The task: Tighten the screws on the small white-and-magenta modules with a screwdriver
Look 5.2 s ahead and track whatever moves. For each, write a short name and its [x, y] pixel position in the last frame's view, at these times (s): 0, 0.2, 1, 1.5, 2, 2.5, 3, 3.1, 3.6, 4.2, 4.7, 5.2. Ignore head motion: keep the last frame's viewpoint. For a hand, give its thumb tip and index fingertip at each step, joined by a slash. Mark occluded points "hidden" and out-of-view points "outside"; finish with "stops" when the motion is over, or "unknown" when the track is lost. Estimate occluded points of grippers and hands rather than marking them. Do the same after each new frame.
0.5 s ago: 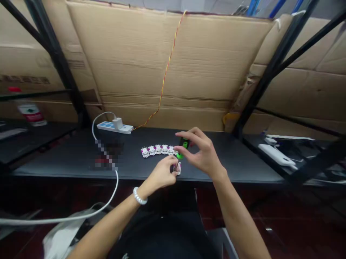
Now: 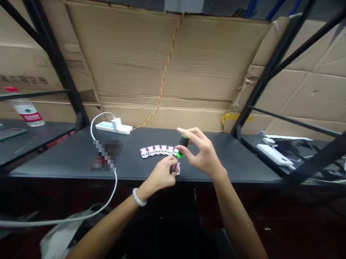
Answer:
green-and-black screwdriver: [182, 149] [183, 148] [181, 148] [180, 149] [179, 149] [179, 149] [209, 147] [218, 147] [251, 144] [243, 144] [239, 146] [240, 146]
left hand: [173, 174]/[176, 174] [174, 173]/[176, 174] [174, 173]/[177, 174] [173, 173]/[176, 173] [173, 174]/[177, 174] [172, 174]/[176, 174] [172, 170]/[176, 171] [174, 167]/[176, 169] [188, 155]/[192, 157] [189, 155]/[191, 157] [189, 162]/[190, 160] [191, 154]/[189, 158]
right hand: [179, 147]/[177, 130] [183, 147]/[178, 128] [184, 145]/[177, 128] [181, 149]/[173, 130] [181, 147]/[172, 133] [173, 149]/[173, 139] [211, 142]/[215, 131] [225, 141]/[231, 131] [263, 137]/[274, 128] [251, 139]/[260, 129] [244, 141]/[253, 130] [245, 141]/[254, 130]

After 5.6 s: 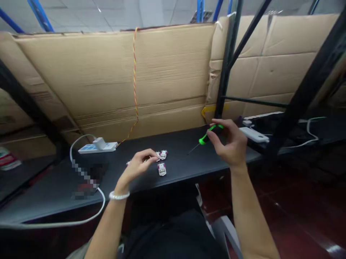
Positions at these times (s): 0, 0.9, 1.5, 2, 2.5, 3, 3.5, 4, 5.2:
green-and-black screwdriver: [207, 137] [198, 140] [196, 141] [196, 141] [181, 147] [173, 151] [170, 152] [168, 152] [167, 150]
left hand: [159, 157]/[158, 161] [158, 165]/[162, 167] [164, 168]/[166, 172] [165, 171]/[167, 175] [166, 173]/[167, 174] [167, 173]/[167, 174] [167, 173]/[167, 173] [167, 172]/[165, 175] [171, 175]/[169, 176]
right hand: [207, 133]/[210, 122] [200, 136]/[202, 125] [198, 137]/[200, 126] [196, 138]/[198, 127] [182, 144]/[181, 134] [173, 149]/[171, 138] [169, 150]/[166, 137] [165, 152]/[162, 134] [168, 149]/[165, 137]

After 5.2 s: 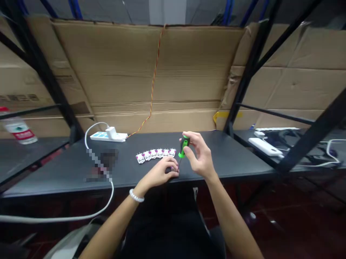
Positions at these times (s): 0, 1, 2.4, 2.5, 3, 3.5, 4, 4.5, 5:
right hand: [184, 148]/[183, 135] [185, 148]/[182, 137] [193, 146]/[188, 135] [191, 146]/[188, 134] [178, 149]/[181, 136] [182, 149]/[184, 137] [184, 147]/[188, 135] stops

